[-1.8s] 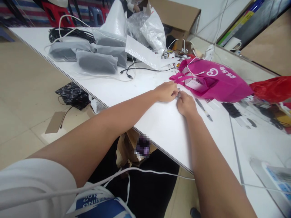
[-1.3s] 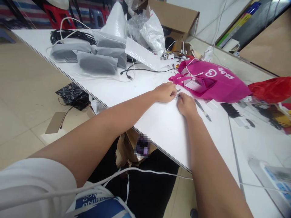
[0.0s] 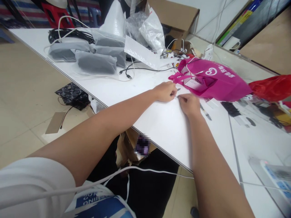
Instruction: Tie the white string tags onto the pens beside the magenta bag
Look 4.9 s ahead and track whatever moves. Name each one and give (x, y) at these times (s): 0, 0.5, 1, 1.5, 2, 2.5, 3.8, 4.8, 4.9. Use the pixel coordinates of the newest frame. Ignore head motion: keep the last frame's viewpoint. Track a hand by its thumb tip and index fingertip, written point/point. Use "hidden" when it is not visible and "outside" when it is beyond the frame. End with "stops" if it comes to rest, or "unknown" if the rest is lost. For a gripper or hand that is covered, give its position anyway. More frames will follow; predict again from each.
left hand: (172, 96)/(173, 98) (171, 97)/(173, 98) (176, 93)/(177, 94) (185, 87)/(181, 89) (186, 85)/(179, 92) (188, 82)/(184, 90) (198, 82)/(185, 95) (195, 74)/(179, 89) (194, 76)/(178, 89)
right hand: (180, 98)/(176, 97) (182, 97)/(179, 97) (191, 95)/(189, 94) (190, 87)/(191, 92) (181, 87)/(183, 90) (187, 84)/(191, 85) (192, 83)/(193, 82) (186, 85)/(185, 83) (186, 85)/(186, 84)

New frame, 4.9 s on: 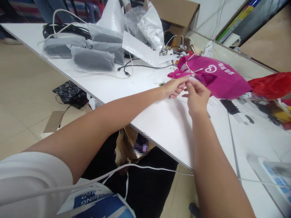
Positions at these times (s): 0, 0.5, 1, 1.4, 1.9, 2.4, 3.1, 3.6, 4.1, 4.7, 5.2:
left hand: (193, 72)/(177, 86) (186, 76)/(176, 83) (185, 77)/(176, 84) (185, 78)/(176, 85) (186, 79)/(176, 85) (186, 79)/(176, 85) (187, 80)/(176, 85) (184, 76)/(174, 83) (182, 73)/(173, 80) (172, 74)/(165, 78) (162, 93)/(164, 91)
right hand: (185, 82)/(185, 82) (190, 92)/(194, 88) (193, 93)/(197, 89) (192, 92)/(197, 89) (192, 94)/(195, 90) (191, 94)/(193, 90) (190, 96)/(191, 91) unknown

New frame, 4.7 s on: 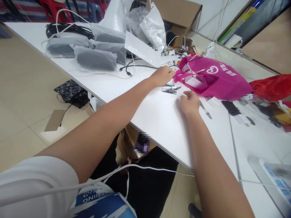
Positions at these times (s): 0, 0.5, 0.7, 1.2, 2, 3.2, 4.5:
thin pen refill: (169, 86) (169, 86) (169, 86) (172, 88) (185, 90) (189, 90) (187, 85)
left hand: (174, 75)/(168, 79) (164, 94)/(165, 91) (163, 94)/(165, 92) (164, 97)/(166, 95) (181, 92)/(178, 93) (185, 93)/(181, 97) (194, 68)/(179, 90)
right hand: (182, 98)/(182, 94) (180, 97)/(179, 95) (179, 97)/(179, 95) (180, 96)/(180, 94) (193, 81)/(191, 90) (201, 82)/(197, 92) (191, 77)/(191, 86)

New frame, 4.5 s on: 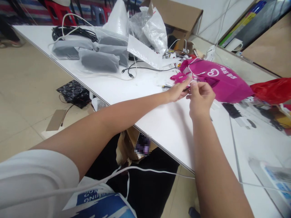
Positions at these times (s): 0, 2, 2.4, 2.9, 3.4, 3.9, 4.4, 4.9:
gray pen with dark grip: hidden (177, 94) (203, 88) (196, 89) (198, 89) (193, 89) (185, 91) (189, 92)
thin pen refill: (188, 87) (180, 76) (183, 84) (185, 89) hidden hidden hidden hidden
left hand: (195, 71)/(180, 92) (182, 79)/(177, 83) (184, 86)/(179, 92) (183, 91)/(180, 96) (183, 91)/(182, 96) (182, 92)/(185, 96) (186, 94)/(186, 96) (188, 94)/(188, 96)
right hand: (192, 79)/(192, 88) (176, 95)/(174, 94) (205, 84)/(202, 89) (212, 80)/(199, 88) (213, 81)/(200, 86) (200, 80)/(193, 86) (189, 83)/(186, 92) (191, 83)/(193, 95)

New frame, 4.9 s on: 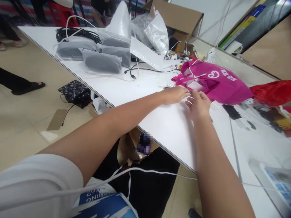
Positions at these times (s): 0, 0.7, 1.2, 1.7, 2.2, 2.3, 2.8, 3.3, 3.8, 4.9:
gray pen with dark grip: (190, 93) (189, 95) (189, 96) (182, 99) (181, 105) (182, 105) (182, 105) (183, 107) (188, 105) (203, 103)
left hand: (189, 95)/(188, 97) (187, 98)/(188, 98) (185, 99)/(185, 97) (179, 103)/(179, 101) (178, 107)/(178, 105) (178, 107)/(178, 106) (178, 108)/(178, 106) (180, 108)/(179, 105) (184, 107)/(182, 105) (194, 105)/(190, 109)
right hand: (192, 85)/(194, 96) (190, 86)/(191, 95) (191, 86)/(190, 96) (185, 91)/(183, 104) (186, 98)/(182, 110) (187, 99)/(183, 110) (186, 99)/(185, 110) (189, 95)/(185, 110) (191, 95)/(189, 110) (204, 93)/(198, 106)

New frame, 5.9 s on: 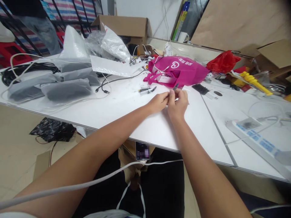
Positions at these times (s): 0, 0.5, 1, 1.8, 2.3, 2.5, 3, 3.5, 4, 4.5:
gray pen with dark grip: (173, 91) (177, 91) (184, 93) (171, 96) (173, 96) (173, 96) (173, 96) (173, 96) hidden hidden
thin pen refill: (145, 93) (145, 93) (145, 93) (145, 93) (145, 93) (148, 91) (149, 91) (154, 88) (160, 95) (161, 93)
left hand: (170, 96)/(173, 100) (172, 99)/(173, 99) (154, 85)/(154, 88) (144, 88)/(146, 85) (146, 91)/(147, 91) (148, 93)/(148, 91) (147, 93)/(149, 92) (154, 88)/(155, 90) (158, 98)/(160, 99) (161, 94)/(158, 99)
right hand: (172, 90)/(170, 94) (179, 89)/(177, 95) (182, 96)/(179, 93) (177, 101)/(175, 95) (158, 102)/(153, 98) (159, 101)/(153, 101) (160, 103)/(154, 103) (163, 99)/(158, 97) (160, 97)/(164, 95) (163, 92)/(166, 91)

